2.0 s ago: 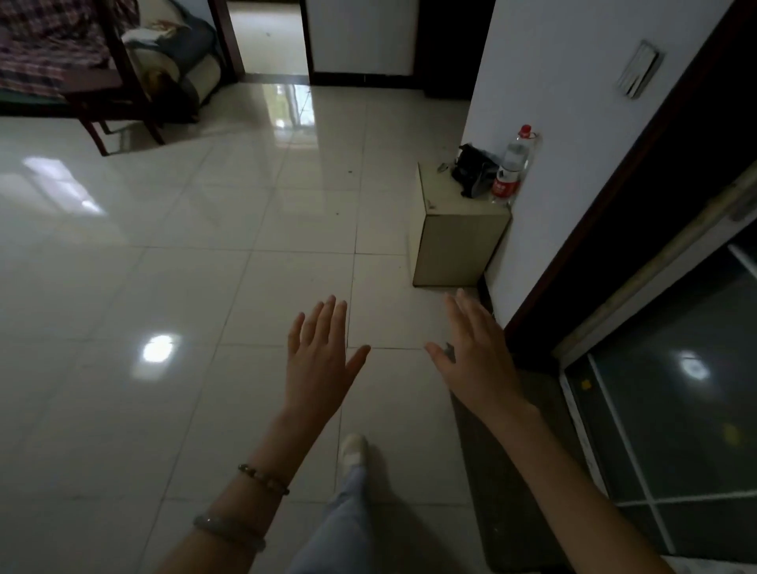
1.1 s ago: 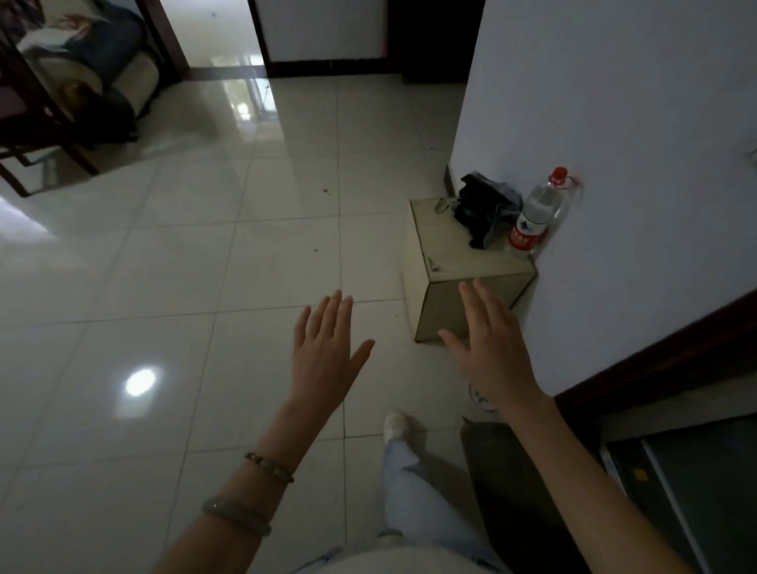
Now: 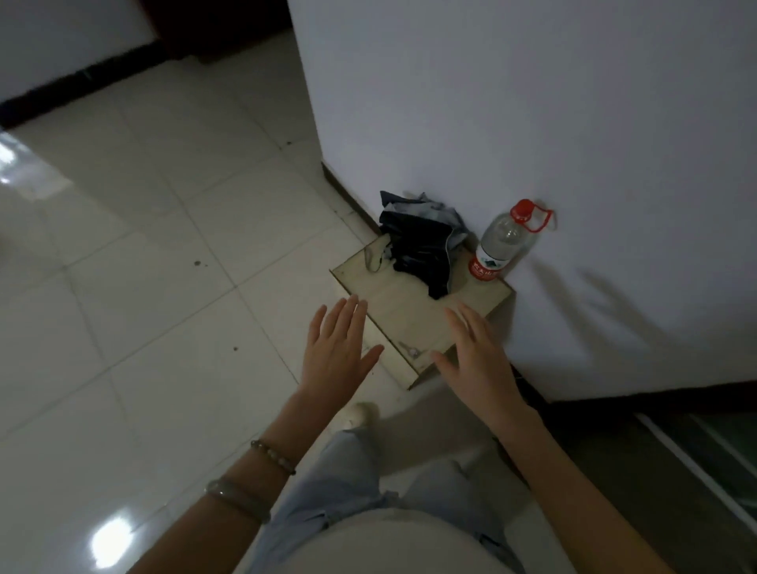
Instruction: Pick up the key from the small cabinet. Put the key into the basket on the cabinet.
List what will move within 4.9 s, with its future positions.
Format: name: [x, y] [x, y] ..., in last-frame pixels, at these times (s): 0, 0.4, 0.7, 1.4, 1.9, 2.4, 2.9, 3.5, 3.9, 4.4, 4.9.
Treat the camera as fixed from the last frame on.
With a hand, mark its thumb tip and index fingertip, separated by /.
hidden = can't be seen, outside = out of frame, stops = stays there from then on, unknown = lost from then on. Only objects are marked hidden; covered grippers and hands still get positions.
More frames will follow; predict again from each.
silver key: [410, 350] [410, 350] [410, 350] [409, 351] [396, 301] [314, 292] [233, 264] [105, 120] [86, 60] outside outside
left hand: [378, 345]/[358, 303] [369, 306]/[360, 269] [381, 336]/[380, 303] [375, 352]/[373, 325] [357, 315]/[346, 277] [279, 311]/[244, 267] [203, 301]/[153, 267] [83, 147]/[48, 121] [60, 82]/[29, 59] outside outside
right hand: [430, 346]/[449, 304] [424, 334]/[437, 314] [421, 353]/[428, 333] [414, 354]/[417, 355] [398, 298]/[398, 297] [313, 269]/[310, 276] [227, 239]/[221, 246] [95, 93]/[88, 97] [76, 33]/[71, 36] outside outside

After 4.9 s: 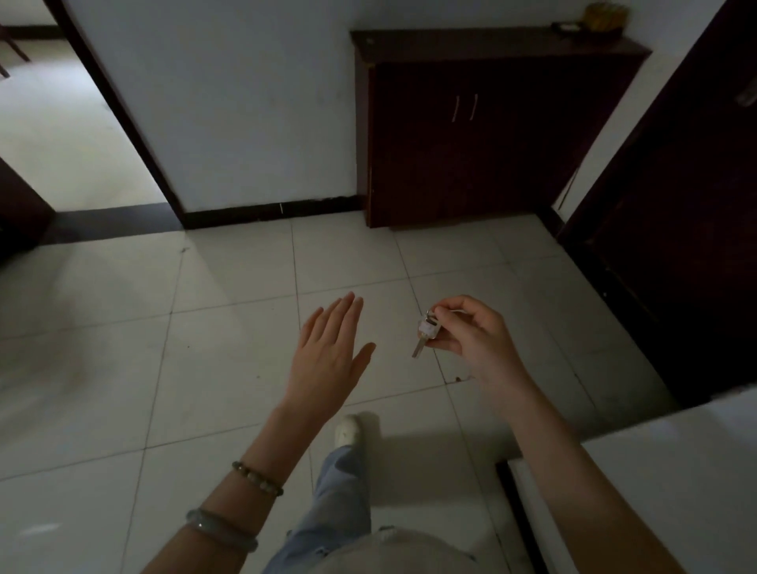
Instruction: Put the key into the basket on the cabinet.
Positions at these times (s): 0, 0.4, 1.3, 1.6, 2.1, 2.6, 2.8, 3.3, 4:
silver key: [426, 330] [402, 204] [465, 88] [495, 74] [549, 49] [589, 38] [606, 38] [651, 18] outside
left hand: [371, 346]/[354, 302] [361, 220]/[352, 187] [432, 108]/[428, 85] [464, 92]/[462, 70] [521, 63]/[523, 45] [563, 48]/[567, 33] [578, 48]/[583, 32] [617, 35]/[618, 19] [607, 9]/outside
right hand: [438, 312]/[430, 315] [411, 191]/[406, 192] [473, 81]/[470, 76] [501, 67]/[499, 63] [557, 46]/[555, 38] [596, 36]/[594, 29] [615, 33]/[612, 31] [657, 15]/[655, 11] outside

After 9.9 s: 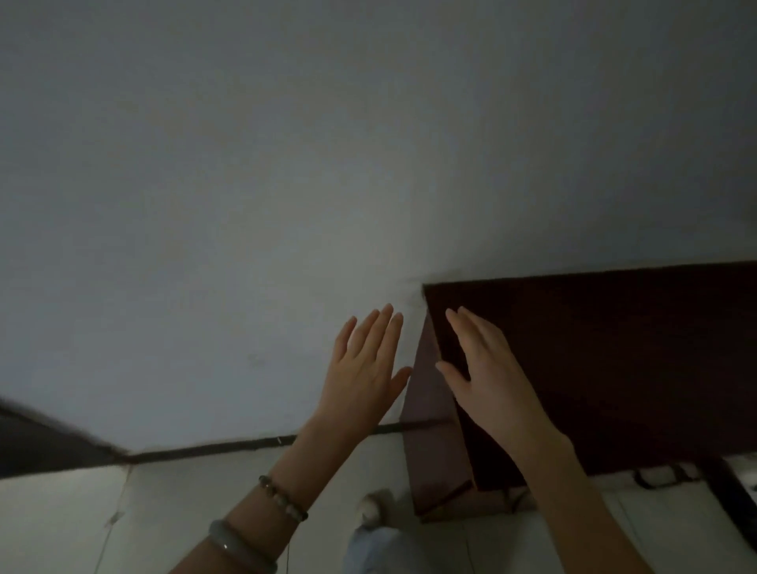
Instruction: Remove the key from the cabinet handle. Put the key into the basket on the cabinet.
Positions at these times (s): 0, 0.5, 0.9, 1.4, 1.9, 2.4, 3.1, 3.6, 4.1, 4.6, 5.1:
brass key with ring: [477, 348] [477, 348] [476, 342] [476, 347] [491, 347] [523, 390] outside outside outside outside outside
left hand: [407, 369]/[391, 319] [454, 328]/[456, 285] [452, 333]/[469, 291] [440, 341]/[464, 308] [444, 354]/[464, 328] [452, 366]/[463, 354] outside outside outside outside outside
right hand: [436, 359]/[449, 304] [491, 324]/[499, 293] [487, 338]/[491, 319] [479, 348]/[484, 340] [491, 342]/[496, 339] [521, 373]/[532, 382] outside outside outside outside outside

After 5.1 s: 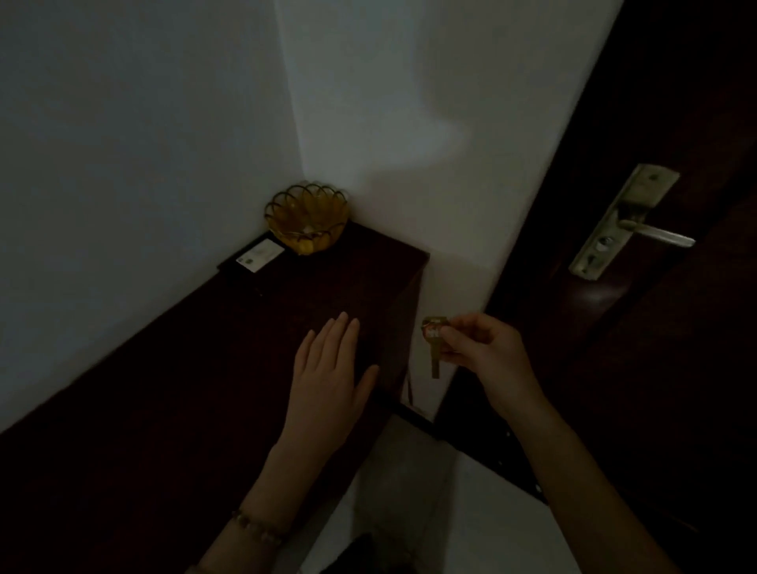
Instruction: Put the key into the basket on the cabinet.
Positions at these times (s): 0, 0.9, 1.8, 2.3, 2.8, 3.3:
brass key with ring: [435, 340] [314, 190] [305, 225] [312, 230] stops
left hand: [372, 368]/[351, 324] [300, 249]/[276, 225] [297, 243]/[269, 224] [293, 250]/[264, 229] [305, 225]/[273, 195] [341, 279]/[307, 237]
right hand: [441, 328]/[442, 327] [314, 189]/[319, 183] [302, 219]/[307, 221] [313, 202]/[308, 196] [345, 203]/[333, 167] [386, 260]/[381, 206]

